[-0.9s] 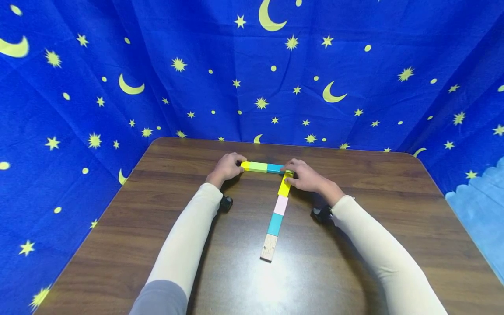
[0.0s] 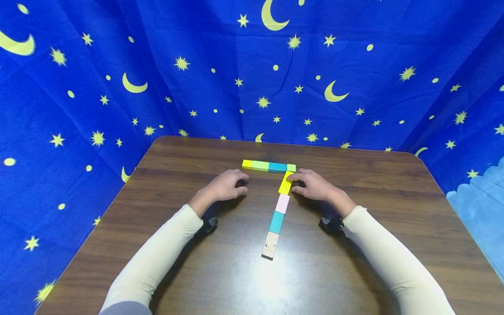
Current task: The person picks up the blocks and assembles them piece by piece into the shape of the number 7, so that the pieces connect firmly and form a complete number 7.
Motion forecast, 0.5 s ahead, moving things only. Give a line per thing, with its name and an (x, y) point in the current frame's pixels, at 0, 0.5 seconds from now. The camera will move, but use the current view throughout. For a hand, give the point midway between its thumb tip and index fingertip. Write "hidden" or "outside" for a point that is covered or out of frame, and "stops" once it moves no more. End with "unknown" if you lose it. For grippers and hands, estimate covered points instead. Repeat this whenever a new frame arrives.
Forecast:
left hand: (246, 184) (261, 196)

